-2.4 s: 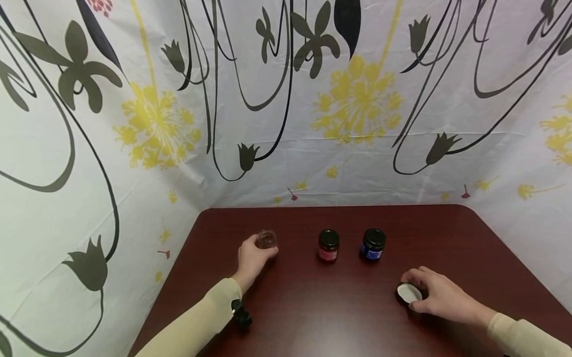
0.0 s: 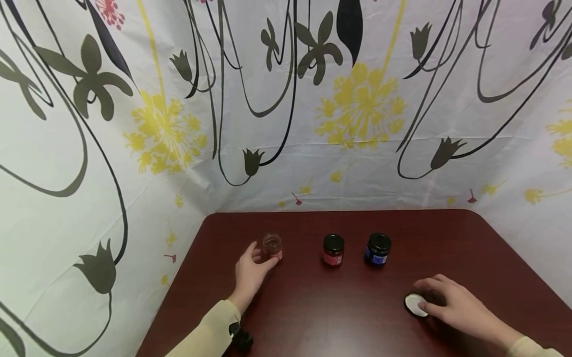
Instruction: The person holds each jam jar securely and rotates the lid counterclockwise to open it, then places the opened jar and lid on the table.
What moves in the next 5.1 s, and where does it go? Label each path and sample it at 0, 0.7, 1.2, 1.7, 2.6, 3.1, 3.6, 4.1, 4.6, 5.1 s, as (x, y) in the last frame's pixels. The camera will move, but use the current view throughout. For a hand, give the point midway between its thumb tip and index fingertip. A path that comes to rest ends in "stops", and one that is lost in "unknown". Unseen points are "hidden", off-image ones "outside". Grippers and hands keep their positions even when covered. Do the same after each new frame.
left hand: (271, 249) (269, 258) (278, 264) (293, 265) (311, 260) (318, 255) (325, 252) (329, 248) (333, 247) (337, 247)
right hand: (419, 294) (416, 282) (414, 274) (409, 266) (396, 258) (387, 254) (386, 254) stops

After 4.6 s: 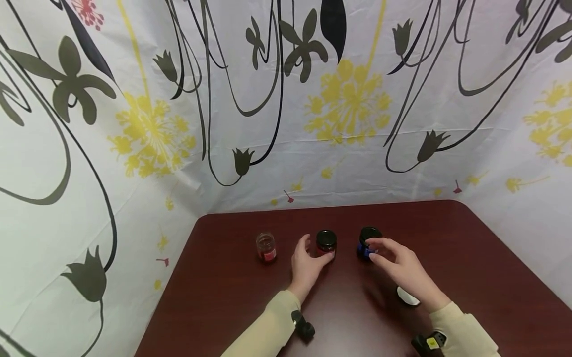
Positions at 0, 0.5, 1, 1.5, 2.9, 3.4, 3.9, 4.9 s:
glass jam jar with pink label: (326, 249) (326, 249) (325, 247) (325, 247) (324, 248) (319, 248) (316, 248) (314, 249)
right hand: (374, 248) (373, 247) (371, 248) (369, 250) (368, 252) (365, 252) (364, 252) (360, 247)

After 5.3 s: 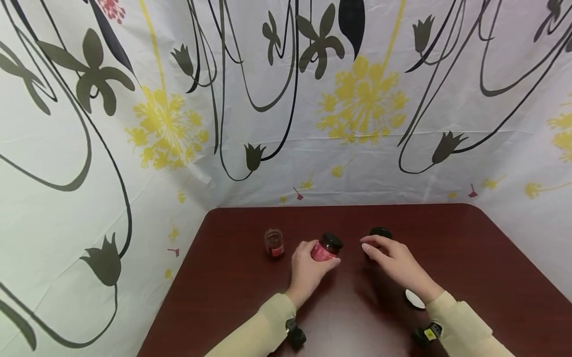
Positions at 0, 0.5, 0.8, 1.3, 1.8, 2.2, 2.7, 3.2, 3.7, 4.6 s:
glass jam jar with pink label: (325, 251) (328, 253) (329, 256) (335, 260) (340, 265) (340, 265) (341, 266) (343, 264) (342, 266) (343, 269)
black jar lid with white inside: (333, 241) (336, 244) (338, 247) (346, 253) (351, 259) (351, 260) (349, 261) (352, 257) stops
left hand: (337, 250) (340, 254) (342, 256) (347, 263) (351, 268) (352, 269) (353, 269) (354, 269) (355, 271) (358, 275)
right hand: (368, 245) (368, 252) (369, 256) (366, 261) (364, 263) (357, 261) (356, 262) (360, 259) (357, 261) (360, 265)

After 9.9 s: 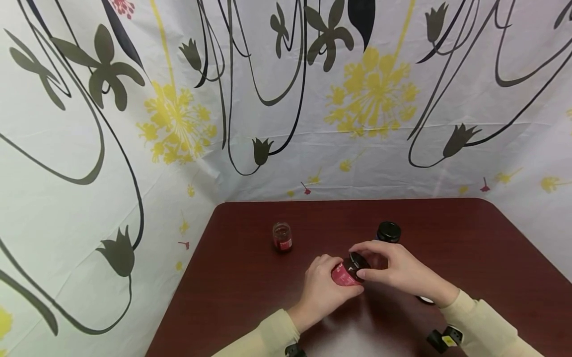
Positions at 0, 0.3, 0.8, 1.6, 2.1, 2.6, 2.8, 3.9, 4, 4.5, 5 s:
black jar lid with white inside: (359, 264) (361, 265) (363, 267) (365, 270) (366, 270) (366, 270) (367, 270) (369, 269) (369, 270) (370, 272) (374, 275)
right hand: (359, 262) (360, 264) (362, 267) (365, 271) (367, 273) (367, 271) (367, 271) (372, 271) (373, 272) (373, 273) (381, 276)

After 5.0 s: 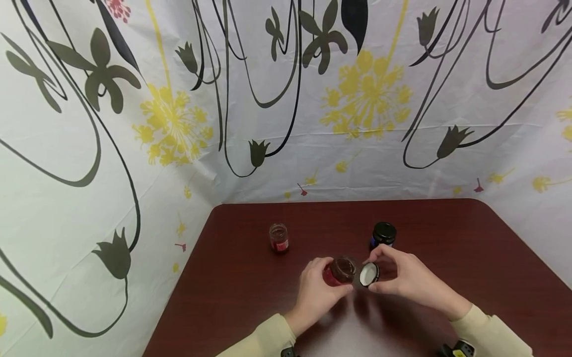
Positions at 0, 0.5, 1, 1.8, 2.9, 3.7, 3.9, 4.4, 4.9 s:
glass jam jar with pink label: (340, 272) (333, 265) (326, 257) (317, 251) (313, 245) (310, 241) (310, 240) stops
black jar lid with white inside: (369, 275) (374, 278) (381, 282) (390, 285) (406, 292) (422, 293) (425, 293) (431, 293) (443, 293)
left hand: (350, 274) (344, 268) (336, 260) (326, 251) (321, 245) (318, 241) stops
right hand: (375, 275) (381, 280) (388, 284) (400, 290) (416, 298) (432, 300) (435, 300) (441, 301) (451, 301)

